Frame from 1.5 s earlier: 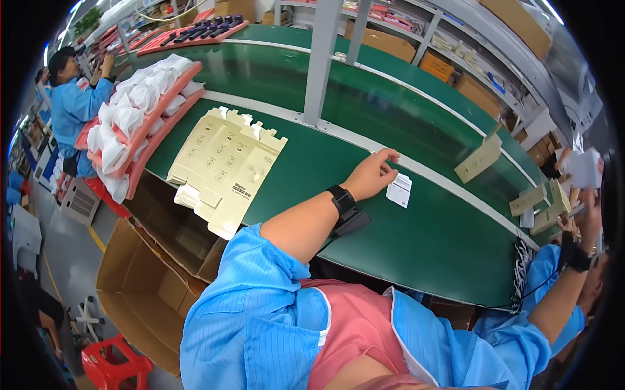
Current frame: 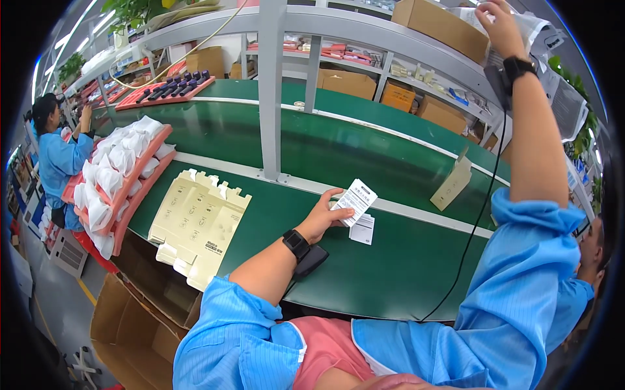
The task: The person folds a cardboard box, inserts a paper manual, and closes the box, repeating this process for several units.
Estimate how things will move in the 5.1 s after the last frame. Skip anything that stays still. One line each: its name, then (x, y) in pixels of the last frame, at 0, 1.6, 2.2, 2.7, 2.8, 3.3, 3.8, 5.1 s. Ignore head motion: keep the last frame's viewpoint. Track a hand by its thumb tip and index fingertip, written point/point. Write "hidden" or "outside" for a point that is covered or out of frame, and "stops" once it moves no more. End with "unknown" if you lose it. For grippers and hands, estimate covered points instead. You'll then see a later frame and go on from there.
stack of white paper manuals: (354, 202) (367, 220) (384, 234) (398, 228) (414, 225) (413, 237) stops
cream cardboard box: hidden hidden hidden hidden hidden hidden (201, 219) (373, 170)
left hand: (354, 209)/(343, 190) (339, 223)/(340, 199) (348, 247)/(363, 220) (345, 228)/(353, 210) (343, 225)/(350, 208) (282, 198)/(277, 175) (225, 220)/(204, 191) (377, 192)/(363, 142)
right hand: (488, 14)/(488, 12) (372, 211)/(374, 189) (384, 257)/(375, 219) (395, 250)/(394, 212) (406, 246)/(410, 208) (420, 248)/(428, 218) (370, 252)/(362, 229) (393, 175)/(386, 151)

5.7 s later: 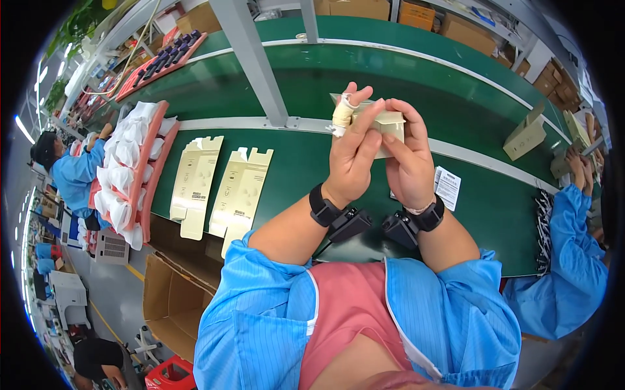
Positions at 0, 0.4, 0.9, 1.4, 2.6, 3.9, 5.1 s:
cream cardboard box: (376, 127) (377, 130) (371, 129) (350, 118) (392, 89) (449, 107) (449, 107)
cream cardboard box: (239, 195) (239, 195) (239, 195) (239, 195) (239, 195) (319, 103) (360, 139)
left hand: (375, 139)/(377, 106) (377, 144)/(379, 129) (362, 138)/(342, 113) (348, 147)/(321, 103) (322, 155)/(304, 109) (341, 130)/(275, 66) (361, 153)/(363, 136)
right hand: (393, 134)/(389, 99) (383, 140)/(389, 112) (399, 180)/(396, 148) (411, 207)/(407, 185) (416, 91)/(419, 82) (371, 140)/(377, 91) (373, 145)/(377, 112)

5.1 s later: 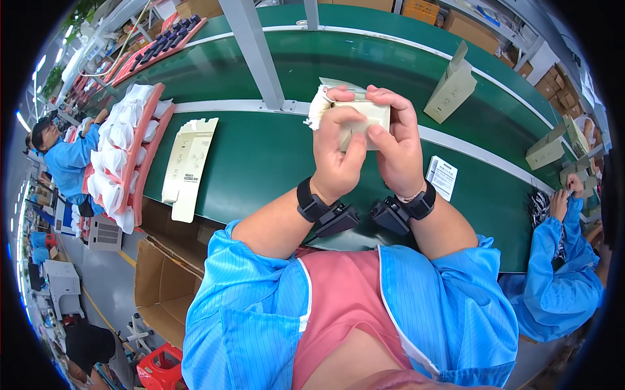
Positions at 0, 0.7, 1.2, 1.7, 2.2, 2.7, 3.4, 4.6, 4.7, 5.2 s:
cream cardboard box: (359, 117) (358, 108) (333, 98) (359, 98) (362, 107) (424, 80) (443, 90) stops
cream cardboard box: (189, 166) (189, 166) (189, 166) (189, 166) (189, 166) (193, 149) (174, 111) (327, 102) (337, 103) (348, 111)
white paper manual: (395, 168) (395, 168) (401, 168) (438, 114) hidden hidden hidden hidden hidden hidden
left hand: (359, 134)/(362, 117) (343, 110)/(333, 93) (337, 120)/(309, 97) (352, 138)/(326, 93) (359, 153)/(342, 99) (219, 145)/(187, 127) (197, 119)/(153, 114) (353, 125)/(315, 79) (355, 127)/(325, 82) (350, 113)/(345, 85)
right hand: (371, 127)/(377, 94) (377, 150)/(370, 127) (404, 194)/(398, 165) (462, 117)/(453, 106) (392, 89)/(394, 76) (441, 79)/(445, 67) (422, 99)/(426, 71) (358, 119)/(360, 80) (363, 113)/(363, 77) (369, 116)/(366, 81)

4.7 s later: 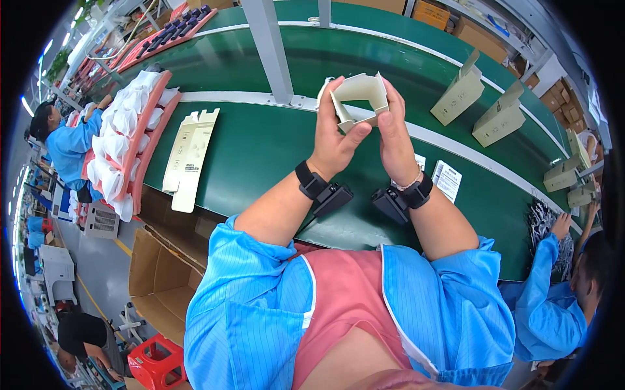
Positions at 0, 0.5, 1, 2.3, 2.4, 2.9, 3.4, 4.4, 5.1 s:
cream cardboard box: (358, 101) (370, 111) (370, 114) (341, 98) (342, 98) (388, 116) (427, 73) (477, 107) (477, 107)
white paper manual: (419, 164) hidden hidden (407, 171) (408, 173) hidden hidden hidden hidden
left hand: (369, 127)/(341, 80) (365, 113)/(363, 84) (364, 128)/(377, 120) (344, 120)/(316, 94) (345, 123)/(318, 93) (360, 156)/(357, 103) (340, 127)/(325, 97) (332, 95)/(324, 80) (364, 122)/(362, 111)
right hand: (378, 114)/(378, 78) (384, 117)/(382, 82) (379, 127)/(387, 97) (410, 192)/(406, 177) (415, 182)/(410, 173) (441, 104)/(439, 91) (441, 79)/(445, 72) (330, 187)/(327, 168) (382, 124)/(376, 115)

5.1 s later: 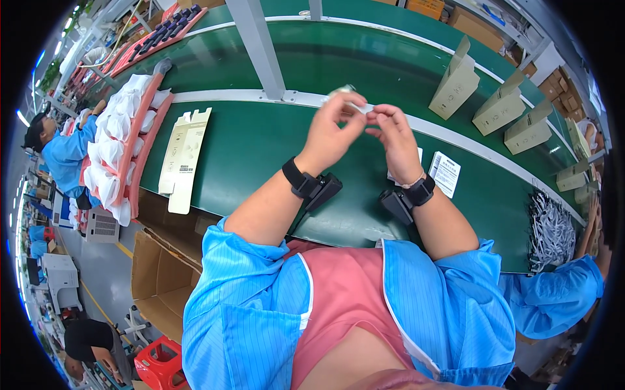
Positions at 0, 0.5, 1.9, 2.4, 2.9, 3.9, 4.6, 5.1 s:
cream cardboard box: (185, 157) (185, 157) (185, 157) (185, 157) (190, 133) (174, 97) (373, 96) (368, 116)
left hand: (359, 115)/(357, 104) (394, 183)/(389, 153) (386, 200)/(403, 193) (244, 106)/(227, 86) (201, 139)/(172, 122) (201, 106)/(158, 82) (382, 124)/(354, 71) (364, 119)/(365, 91)
right hand: (379, 116)/(373, 108) (395, 106)/(405, 88) (400, 108)/(405, 93) (376, 139)/(368, 124) (374, 139)/(369, 123) (372, 144)/(367, 127) (396, 109)/(399, 78) (379, 118)/(379, 82)

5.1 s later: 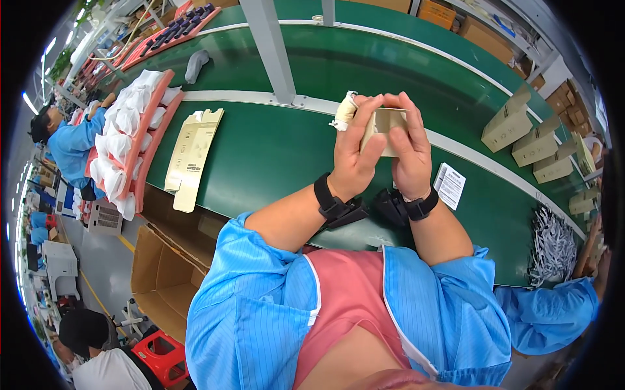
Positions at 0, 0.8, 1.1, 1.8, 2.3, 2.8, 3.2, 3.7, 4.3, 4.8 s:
cream cardboard box: (385, 130) (381, 127) (373, 132) (331, 97) (339, 99) (340, 100) (346, 99) (378, 113) (429, 82) (430, 81)
left hand: (379, 131)/(381, 103) (376, 142)/(378, 122) (349, 115)/(359, 102) (341, 114)/(329, 103) (345, 118)/(334, 105) (346, 118)/(338, 107) (354, 125)/(341, 106) (372, 155)/(359, 114) (332, 111)/(332, 107) (320, 107)/(320, 102)
right hand: (393, 131)/(395, 94) (381, 144)/(385, 127) (380, 148)/(379, 131) (402, 182)/(397, 153) (417, 207)/(415, 184) (419, 209)/(416, 189) (428, 180)/(425, 176) (405, 87)/(402, 76) (434, 77)/(438, 64) (355, 164)/(359, 128)

